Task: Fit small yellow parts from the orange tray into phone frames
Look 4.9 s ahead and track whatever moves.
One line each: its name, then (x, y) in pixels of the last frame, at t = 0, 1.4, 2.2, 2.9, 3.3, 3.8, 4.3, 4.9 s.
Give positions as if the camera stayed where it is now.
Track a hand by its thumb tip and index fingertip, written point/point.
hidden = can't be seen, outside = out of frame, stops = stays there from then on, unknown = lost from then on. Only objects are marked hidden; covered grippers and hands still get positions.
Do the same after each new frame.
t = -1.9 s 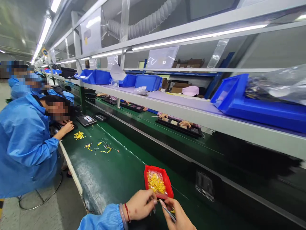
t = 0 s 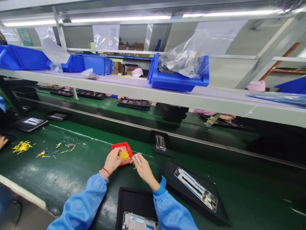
silver tweezers: (138, 160) (170, 211) (168, 225) outside outside outside outside outside
black tray with phone frame: (139, 212) (148, 225) outside stops
left hand: (119, 156)/(123, 154) outside (135, 227)/outside (137, 225)/outside (137, 225)/outside (138, 226)/outside (139, 229)/outside outside
right hand: (132, 158)/(132, 161) (169, 209)/(166, 203) (169, 218)/(160, 226) outside outside outside (156, 229)/outside outside

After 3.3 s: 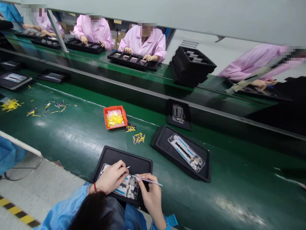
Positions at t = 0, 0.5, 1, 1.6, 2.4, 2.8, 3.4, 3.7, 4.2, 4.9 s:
silver tweezers: (148, 181) (148, 180) (145, 180) (144, 182) (145, 176) (142, 175) (139, 179) (142, 177) stops
left hand: (124, 172)/(127, 175) (124, 171)/(127, 175) (125, 174)/(127, 177) (128, 179)/(128, 175) (122, 171)/(124, 173) (122, 170)/(124, 173) (122, 171)/(122, 174) (119, 175)/(123, 174) (119, 179)/(123, 175) (120, 178)/(124, 175)
right hand: (139, 178)/(141, 179) (140, 178)/(141, 179) (138, 177)/(137, 179) (136, 179)/(133, 178) (136, 175)/(140, 173) (133, 175)/(136, 173) (132, 176)/(128, 177) (132, 174)/(129, 175) stops

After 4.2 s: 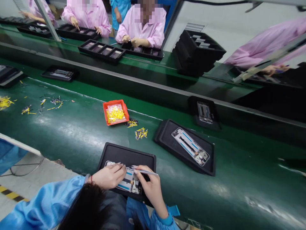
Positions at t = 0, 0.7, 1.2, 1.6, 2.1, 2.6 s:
silver tweezers: (144, 172) (144, 172) (144, 172) (172, 186) (153, 180) (153, 179)
left hand: (122, 176)/(126, 171) (123, 174)/(127, 170) (124, 170)/(126, 168) (123, 164)/(127, 168) (123, 162)/(127, 164) (121, 159)/(126, 160)
right hand: (136, 169)/(134, 170) (136, 170)/(133, 171) (138, 170)/(134, 170) (167, 181)/(160, 177) (153, 177)/(153, 176) (153, 178)/(151, 180)

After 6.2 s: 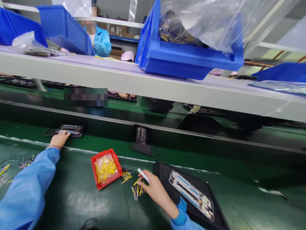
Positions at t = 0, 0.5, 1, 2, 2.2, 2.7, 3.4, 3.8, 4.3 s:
silver tweezers: (143, 175) (141, 176) (154, 186) (124, 175) (126, 165) (123, 162) (121, 165) (125, 162) (127, 163)
black tray with phone frame: hidden (66, 147) outside outside stops
right hand: (139, 182)/(138, 180) (138, 184)/(139, 184) (141, 191)/(143, 190) (123, 176)/(116, 172) (122, 164)/(119, 165) (115, 163)/(114, 162) (114, 166)/(114, 168) (116, 162)/(117, 166) (115, 162)/(116, 163)

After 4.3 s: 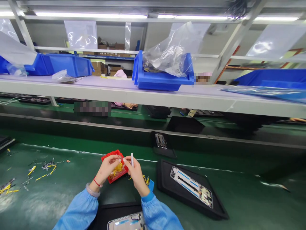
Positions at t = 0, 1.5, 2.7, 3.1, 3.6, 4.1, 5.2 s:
silver tweezers: (132, 160) (149, 197) (154, 211) (155, 211) (154, 212) (154, 217) (154, 216)
small yellow-backed strip: (120, 159) (135, 222) (134, 216) stops
left hand: (120, 159)/(120, 159) (130, 226)/(136, 227) (131, 227)/(135, 226) (131, 226)/(135, 227) (131, 227)/(134, 226) (131, 227)/(134, 227) (136, 227)/(133, 229)
right hand: (123, 158)/(123, 160) (146, 199)/(141, 209) (148, 214)/(148, 213) (147, 215)/(148, 214) (147, 215)/(147, 215) (146, 218)/(147, 221) (147, 216)/(148, 219)

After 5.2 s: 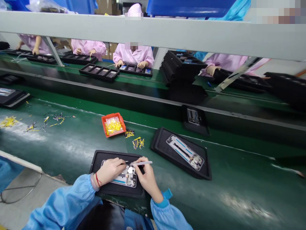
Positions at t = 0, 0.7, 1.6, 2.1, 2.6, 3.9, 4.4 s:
left hand: (126, 167)/(124, 168) (120, 165)/(122, 166) (120, 163)/(122, 166) (119, 162)/(120, 166) (120, 164)/(121, 166) (120, 169)/(121, 169) (120, 170)/(121, 170)
right hand: (136, 163)/(136, 164) (132, 163)/(134, 162) (131, 163)/(132, 163) (128, 163)/(126, 165) (128, 163)/(128, 164) (129, 165)/(127, 165) (130, 165)/(127, 167)

